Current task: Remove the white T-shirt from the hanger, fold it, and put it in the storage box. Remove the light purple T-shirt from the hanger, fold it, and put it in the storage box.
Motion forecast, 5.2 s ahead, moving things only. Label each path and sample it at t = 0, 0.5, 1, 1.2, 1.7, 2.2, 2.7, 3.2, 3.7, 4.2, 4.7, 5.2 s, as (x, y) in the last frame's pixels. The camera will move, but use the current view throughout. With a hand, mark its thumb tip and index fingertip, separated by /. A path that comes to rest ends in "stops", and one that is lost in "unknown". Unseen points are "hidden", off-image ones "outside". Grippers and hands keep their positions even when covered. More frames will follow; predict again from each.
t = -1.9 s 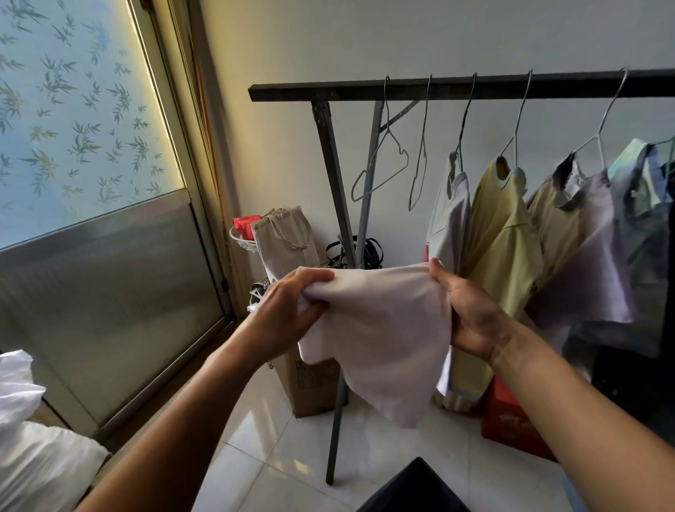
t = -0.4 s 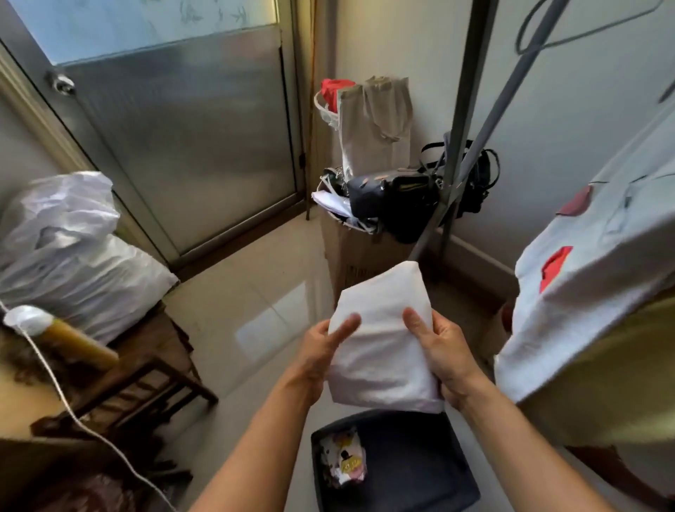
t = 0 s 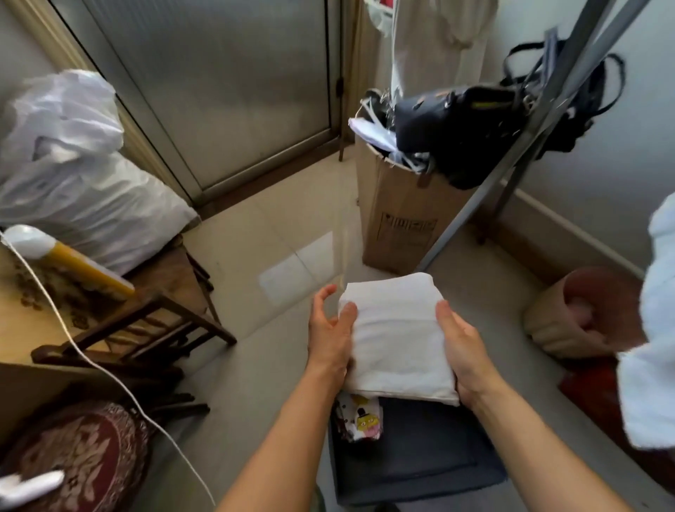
white T-shirt: (398, 340) (375, 396) (390, 419) (396, 411) (406, 432) (406, 432) (406, 432) hidden hidden hidden hidden hidden
light purple printed T-shirt: (652, 348) (652, 348) (652, 348) (652, 348) (652, 348) (652, 348) (652, 348) (652, 348) outside outside outside outside
left hand: (353, 303)/(346, 289) (362, 408)/(366, 392) (381, 443)/(388, 425) (385, 433)/(397, 417) (394, 418)/(395, 407) (381, 381)/(385, 374) (397, 319)/(410, 311) outside unknown
right hand: (437, 300)/(421, 305) (403, 404)/(402, 404) (425, 440)/(421, 428) (431, 430)/(429, 414) (410, 421)/(411, 411) (408, 387)/(402, 381) (446, 345)/(430, 331) unknown

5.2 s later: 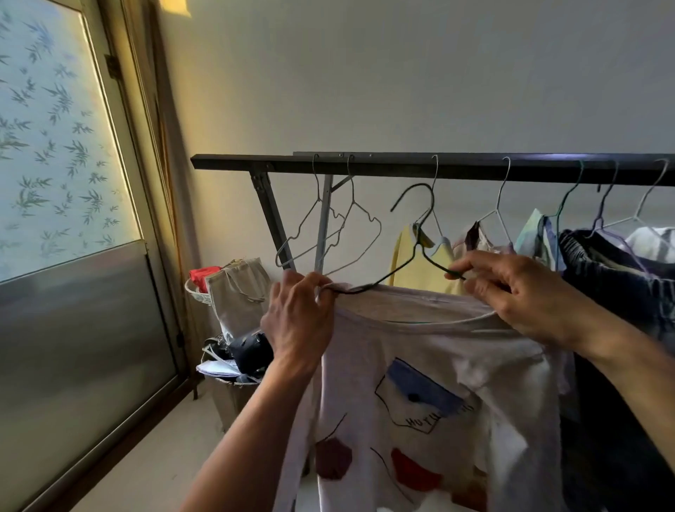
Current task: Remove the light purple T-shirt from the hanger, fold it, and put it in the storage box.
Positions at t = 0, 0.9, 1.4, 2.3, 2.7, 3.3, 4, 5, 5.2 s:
light purple printed T-shirt: (427, 401) (391, 406) (326, 423) (308, 375) (276, 396) (305, 416) (257, 429) (281, 455) (295, 453)
dark green wire hanger: (417, 264) (421, 297) (422, 244) (391, 222) stops
left hand: (327, 280)/(328, 281) (294, 297)/(313, 291) (326, 316)/(333, 324) (297, 271)/(288, 267) (296, 266)/(291, 263) (283, 309)/(281, 307) (197, 323)/(191, 324) (206, 330)/(209, 353) (248, 347)/(249, 364)
right hand: (461, 283)/(445, 282) (432, 304)/(433, 318) (428, 234)/(425, 237) (394, 213)/(389, 222) (286, 281)/(283, 266) (275, 281)/(276, 286) (358, 351)/(349, 351) (343, 327)/(348, 342) (310, 338)/(316, 360)

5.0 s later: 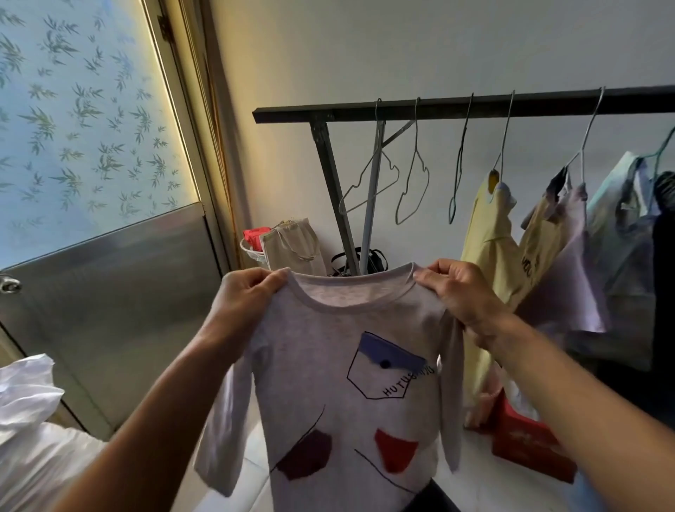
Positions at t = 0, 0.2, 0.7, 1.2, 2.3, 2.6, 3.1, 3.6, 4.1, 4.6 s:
light purple printed T-shirt: (346, 385) (359, 382) (374, 404) (363, 381) (350, 367) (329, 366) (342, 363) (347, 364) (354, 412) (348, 412)
left hand: (287, 266)/(290, 287) (326, 282)/(327, 297) (342, 280)/(373, 294) (339, 303)/(341, 282) (368, 254)/(366, 267) (351, 247)/(348, 267) (349, 222)/(350, 247) (279, 245)/(331, 271) (336, 342)/(331, 316) (322, 351)/(313, 353)
right hand: (413, 268)/(418, 282) (383, 276)/(388, 296) (345, 292)/(355, 296) (373, 287)/(371, 297) (373, 301)/(373, 298) (388, 287)/(379, 299) (366, 272)/(345, 283) (364, 298)/(350, 284) (363, 363)/(365, 318) (374, 337)/(369, 337)

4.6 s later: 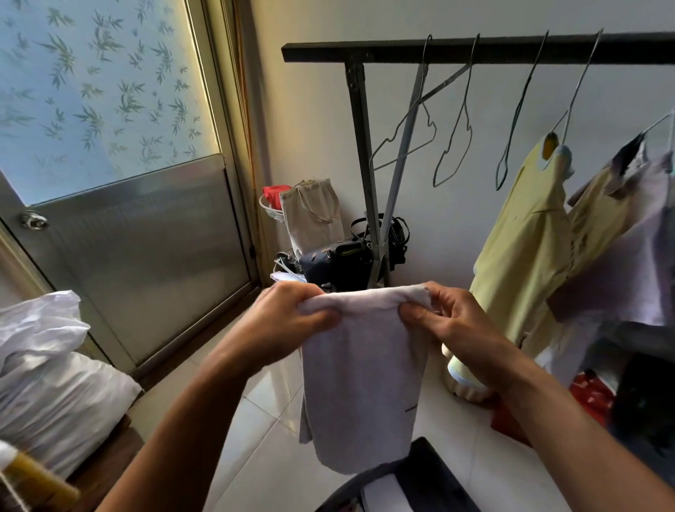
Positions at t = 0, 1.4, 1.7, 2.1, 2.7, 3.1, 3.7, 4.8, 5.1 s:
light purple printed T-shirt: (364, 378) (377, 321) (370, 337) (352, 369) (345, 436) (342, 458) (396, 505) (379, 482) (379, 482)
left hand: (341, 314)/(332, 315) (352, 316)/(367, 326) (357, 330)/(351, 328) (353, 351)/(352, 353) (335, 417)/(329, 415) (330, 448)/(324, 447) outside (339, 459)/(345, 458) (342, 414)/(349, 412)
right hand: (399, 305)/(394, 305) (390, 320)/(370, 322) (375, 350)/(362, 345) (355, 337)/(361, 328) (339, 375)/(344, 383) (349, 443)/(344, 454) (399, 507)/(399, 501) (371, 465)/(365, 458) (374, 419)/(364, 410)

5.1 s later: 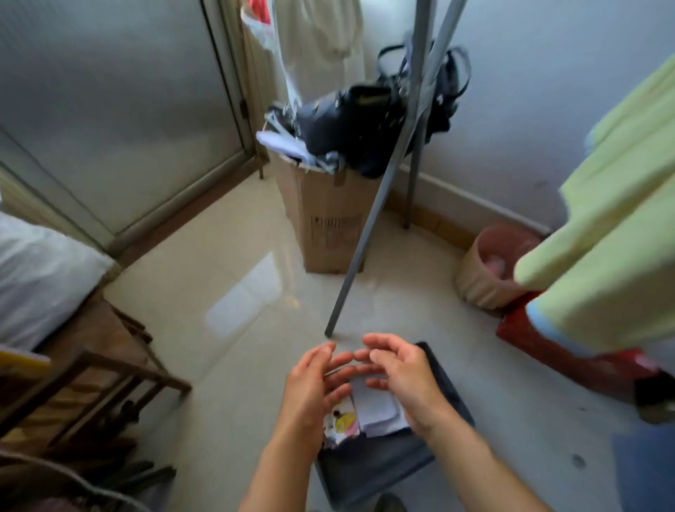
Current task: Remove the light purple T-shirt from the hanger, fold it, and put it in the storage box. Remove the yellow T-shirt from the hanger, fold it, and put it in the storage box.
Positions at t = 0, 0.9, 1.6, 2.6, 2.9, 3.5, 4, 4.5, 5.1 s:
yellow T-shirt: (612, 232) (612, 232) (636, 164) (535, 293) (518, 300) (487, 304) (504, 290) (474, 296) (461, 257)

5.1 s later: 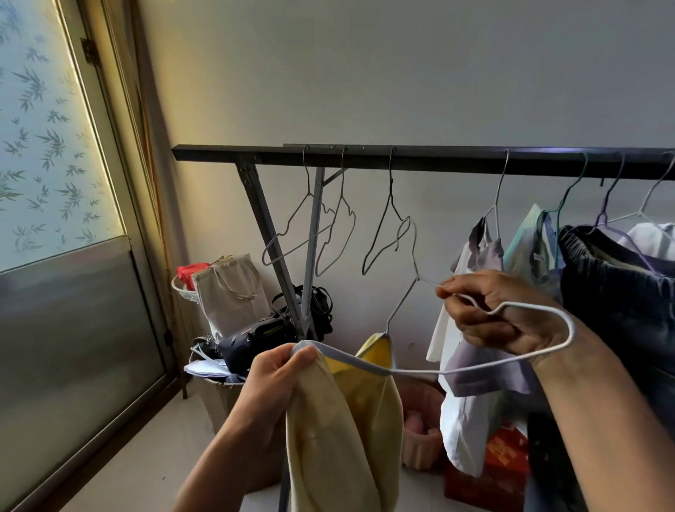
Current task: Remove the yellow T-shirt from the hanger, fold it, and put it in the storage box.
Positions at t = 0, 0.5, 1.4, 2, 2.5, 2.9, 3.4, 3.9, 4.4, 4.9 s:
yellow T-shirt: (344, 433) (325, 441) (336, 423) (292, 509) (366, 501) outside outside outside outside outside
white wire hanger: (448, 327) (427, 360) (431, 223) (427, 231) stops
left hand: (314, 349)/(324, 361) (310, 335)/(319, 343) (316, 327)/(325, 329) (307, 378)/(332, 359) (303, 410)/(308, 408) (410, 380)/(394, 394) (465, 352)/(469, 351) (469, 365)/(469, 376) (514, 350)/(505, 375) (601, 395)/(608, 426)
right hand: (439, 286)/(455, 297) (418, 309)/(414, 325) (435, 226)/(426, 232) (309, 354)/(315, 347) (392, 346)/(387, 353) (594, 415)/(593, 440) outside outside outside (612, 397)/(600, 415)

